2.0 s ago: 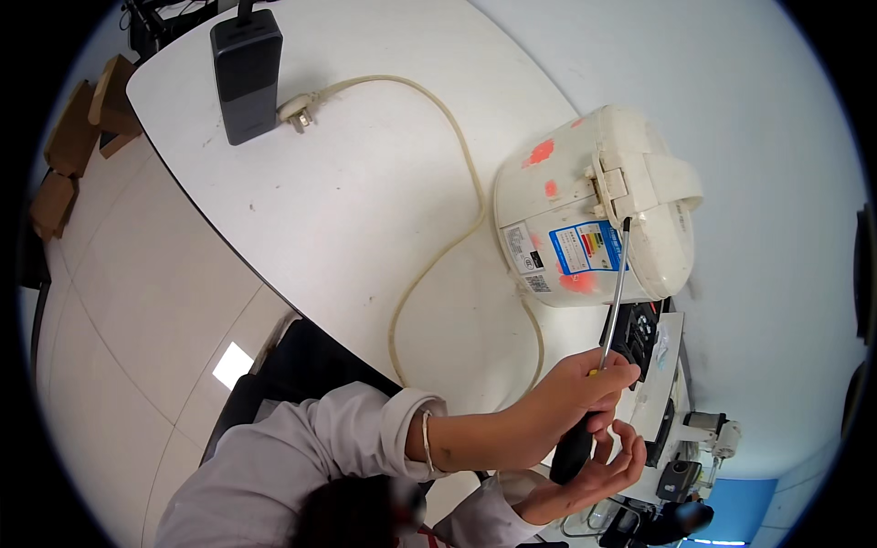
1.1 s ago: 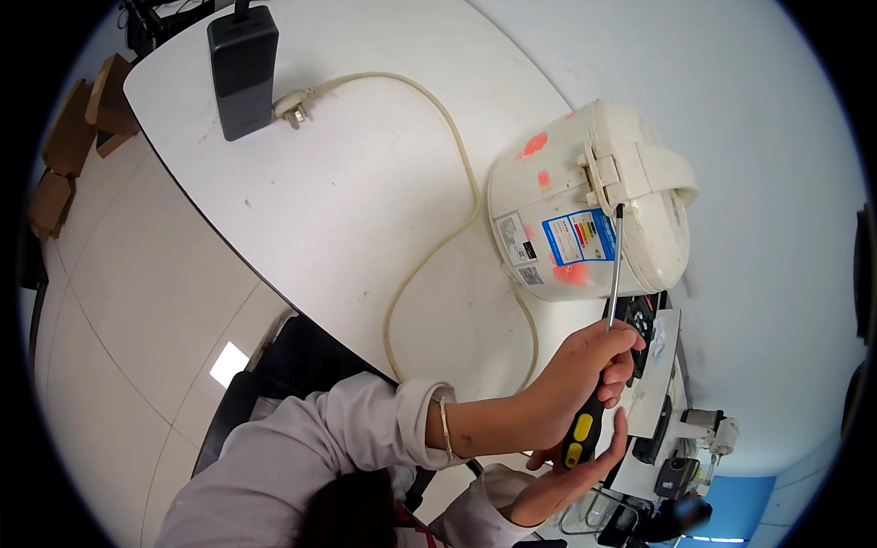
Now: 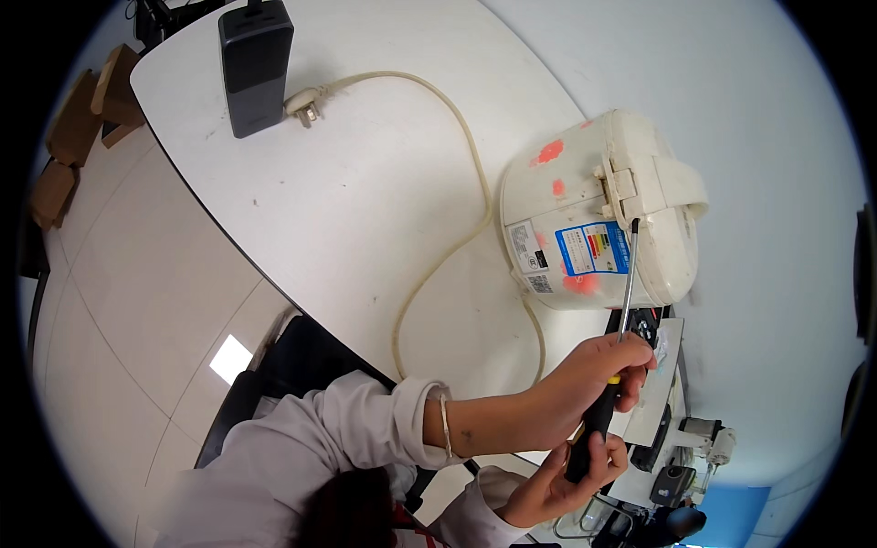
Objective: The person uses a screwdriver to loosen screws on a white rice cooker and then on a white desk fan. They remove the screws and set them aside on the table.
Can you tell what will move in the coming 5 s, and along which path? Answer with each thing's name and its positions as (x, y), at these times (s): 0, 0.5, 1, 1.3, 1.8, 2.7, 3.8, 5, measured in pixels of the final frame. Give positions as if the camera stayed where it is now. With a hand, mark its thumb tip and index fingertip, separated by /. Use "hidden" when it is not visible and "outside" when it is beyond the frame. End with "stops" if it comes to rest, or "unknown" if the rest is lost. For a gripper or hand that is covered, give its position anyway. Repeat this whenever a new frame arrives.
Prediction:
black and yellow screwdriver: (615, 373) (555, 333) (546, 188) (553, 189) (560, 195) (563, 199) (577, 212) (573, 207)
white rice cooker: (600, 212) (600, 212) (606, 199) (599, 197) (599, 199) (595, 207) (615, 211) (622, 222)
left hand: (650, 346)/(649, 367) (629, 313)/(631, 326) (618, 195)/(611, 160) (621, 202)/(616, 169) (622, 208)/(618, 175) (618, 203)/(616, 171) (628, 251)/(615, 165) (619, 246)/(609, 165)
right hand: (563, 447)/(594, 434) (564, 486)/(618, 442) (652, 175)/(666, 161) (664, 168)/(671, 167) (691, 157)/(684, 179) (689, 145)/(685, 173) (692, 166)/(688, 193) (685, 170)/(689, 199)

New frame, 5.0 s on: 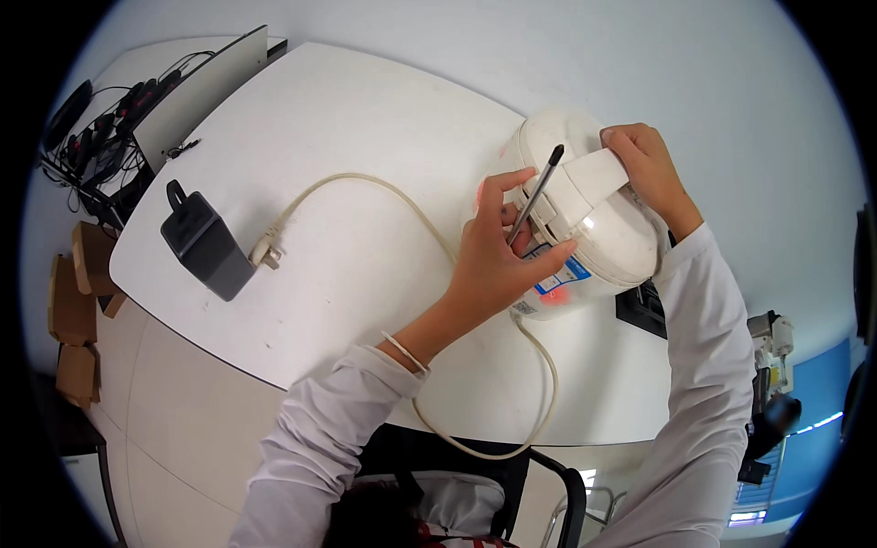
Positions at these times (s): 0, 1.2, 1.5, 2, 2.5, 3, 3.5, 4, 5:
black and yellow screwdriver: (514, 236) (484, 270) (486, 315) (575, 391) (571, 385) (586, 384) (592, 392) (589, 391) (580, 385)
white rice cooker: (573, 214) (588, 220) (585, 228) stops
left hand: (569, 249)/(530, 179) (550, 262)/(505, 199) (543, 292)/(494, 225) (617, 388)/(622, 391) (610, 369)/(615, 374) (614, 364)/(623, 363) (599, 412)/(604, 384) (607, 412)/(606, 381) (624, 422)/(613, 383)
right hand: (608, 134)/(626, 159) (538, 425)/(533, 410) (493, 438)/(517, 377) (563, 464)/(593, 443) (565, 455)/(597, 432) (586, 452)/(623, 432) (606, 460)/(641, 445) (602, 463)/(640, 442) (618, 467)/(628, 434)

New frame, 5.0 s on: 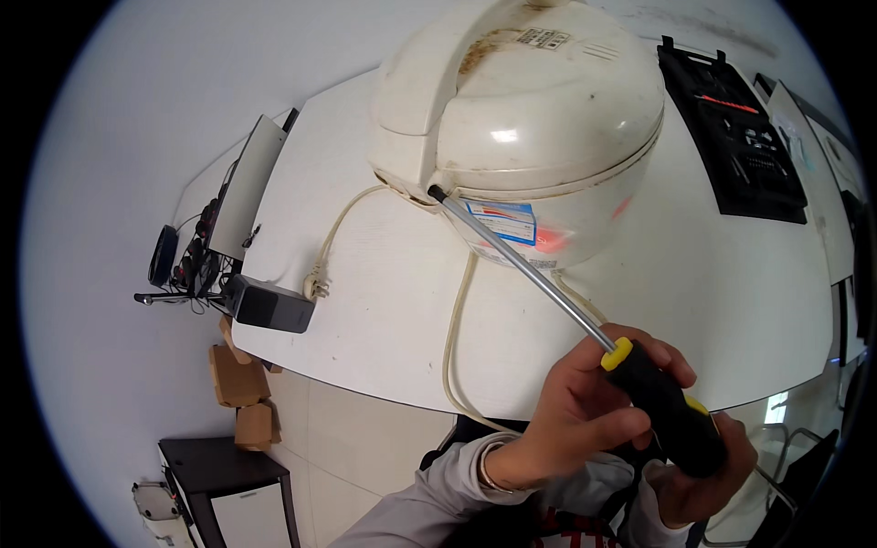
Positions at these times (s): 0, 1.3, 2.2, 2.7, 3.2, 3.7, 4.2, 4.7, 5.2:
black and yellow screwdriver: (615, 352) (603, 356) (601, 356) (597, 356) (602, 348) (604, 345) (597, 342) (593, 350) (596, 342)
left hand: (645, 430)/(663, 345) (625, 433)/(658, 352) (616, 430)/(662, 353) (609, 423)/(662, 353) (600, 400)/(658, 348) (609, 401)/(664, 340) (608, 411)/(660, 339) (588, 414)/(649, 343) (567, 388)/(638, 330)
right hand: (681, 480)/(728, 413) (674, 503)/(713, 428) (631, 483)/(722, 429) (654, 475)/(711, 434) (648, 477)/(706, 424) (657, 474)/(717, 423) (665, 490)/(731, 398) (662, 505)/(706, 416) (675, 483)/(715, 399)

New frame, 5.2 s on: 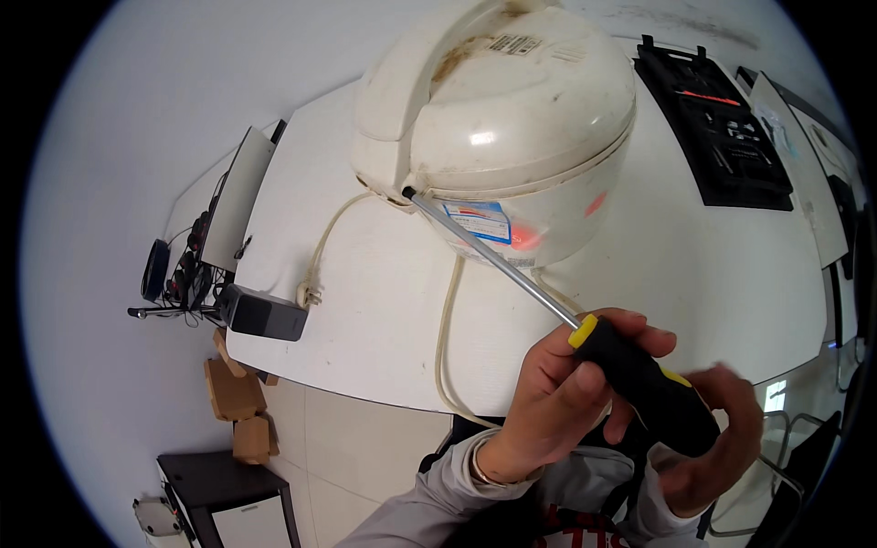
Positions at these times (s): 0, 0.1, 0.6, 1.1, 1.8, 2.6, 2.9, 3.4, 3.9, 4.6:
black and yellow screwdriver: (582, 330) (579, 331) (580, 337) (583, 327) (588, 317) (589, 317) (591, 315) (593, 311) (620, 288) (614, 298)
left hand: (556, 375)/(624, 317) (560, 377)/(624, 321) (584, 400)/(643, 340) (604, 382)/(643, 308) (625, 391)/(645, 317) (638, 401)/(648, 318) (632, 379)/(643, 291) (625, 376)/(638, 310) (644, 356)/(651, 291) (624, 360)/(648, 294)
right hand: (672, 465)/(707, 381) (649, 460)/(719, 387) (646, 495)/(699, 392) (671, 458)/(695, 381) (663, 434)/(723, 366) (653, 431)/(716, 375) (653, 434)/(718, 376) (671, 431)/(715, 364) (710, 399)/(720, 343) (685, 421)/(699, 338)

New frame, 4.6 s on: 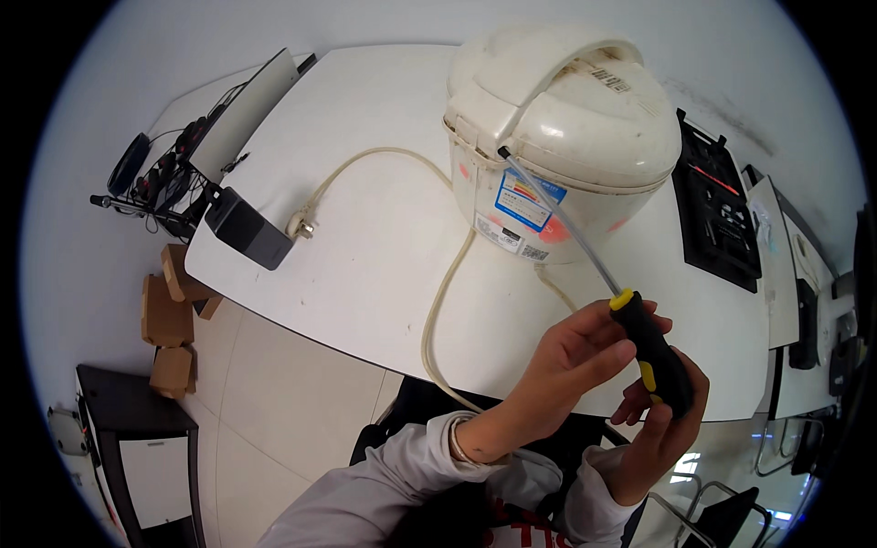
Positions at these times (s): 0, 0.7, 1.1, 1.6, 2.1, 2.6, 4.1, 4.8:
black and yellow screwdriver: (621, 299) (603, 308) (628, 301) (574, 285) (572, 288) (552, 299) (374, 391) (303, 274)
cream power cord with plug: (440, 293) (440, 293) (440, 293) (440, 293) (440, 293) (440, 293) (388, 371) (357, 253)
left hand: (627, 346)/(647, 304) (617, 349)/(643, 315) (611, 340)/(629, 301) (570, 328)/(592, 294) (572, 336)/(583, 301) (551, 319)/(602, 322) (406, 394)/(398, 368) (358, 266)/(347, 262)
right hand: (669, 405)/(672, 353) (675, 411)/(641, 381) (675, 419)/(691, 359) (624, 387)/(647, 347) (603, 390)/(657, 347) (572, 420)/(605, 364) (527, 396)/(534, 339) (568, 300)/(642, 228)

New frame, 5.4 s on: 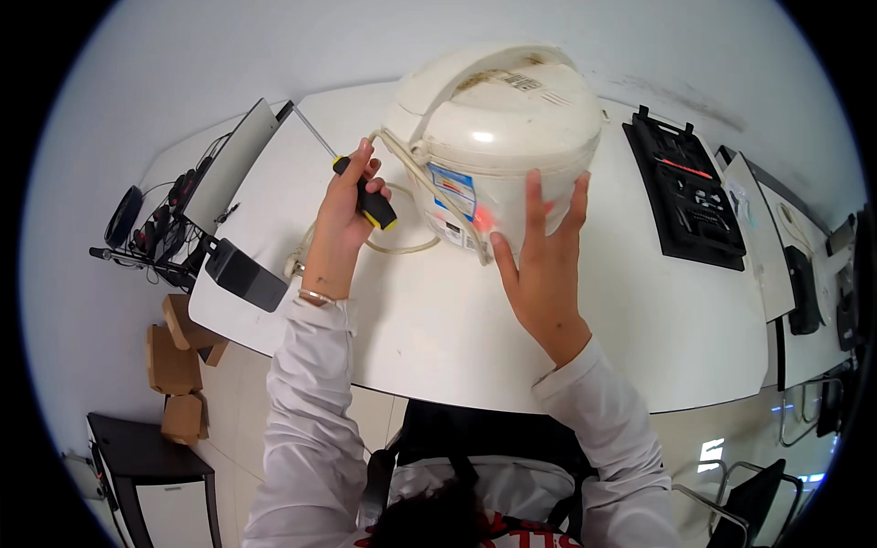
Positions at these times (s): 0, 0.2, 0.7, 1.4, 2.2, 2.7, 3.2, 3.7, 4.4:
black and yellow screwdriver: (341, 164) (334, 145) (308, 117) (347, 84) (362, 70) (353, 76) (322, 152) (507, 343) (713, 348)
white rice cooker: (493, 151) (465, 129) (426, 103) (413, 74) (413, 65) stops
cream power cord with plug: (388, 151) (375, 151) (346, 143) (336, 123) (339, 106) (331, 101) (331, 159) stops
left hand: (362, 143)/(370, 153) (350, 113)/(356, 130) (331, 99)/(328, 105) (376, 66)/(338, 82) (402, 63)/(362, 62) (394, 69)/(345, 73) (347, 143)/(317, 115) (514, 366)/(520, 315) (709, 370)/(725, 354)
right hand: (503, 236)/(531, 172) (474, 227)/(461, 170) (437, 201)/(403, 162) (421, 161)/(398, 120) (500, 139)/(514, 110) (499, 142)/(515, 118) (490, 186)/(497, 151) (608, 292)/(616, 255) (819, 366)/(823, 369)

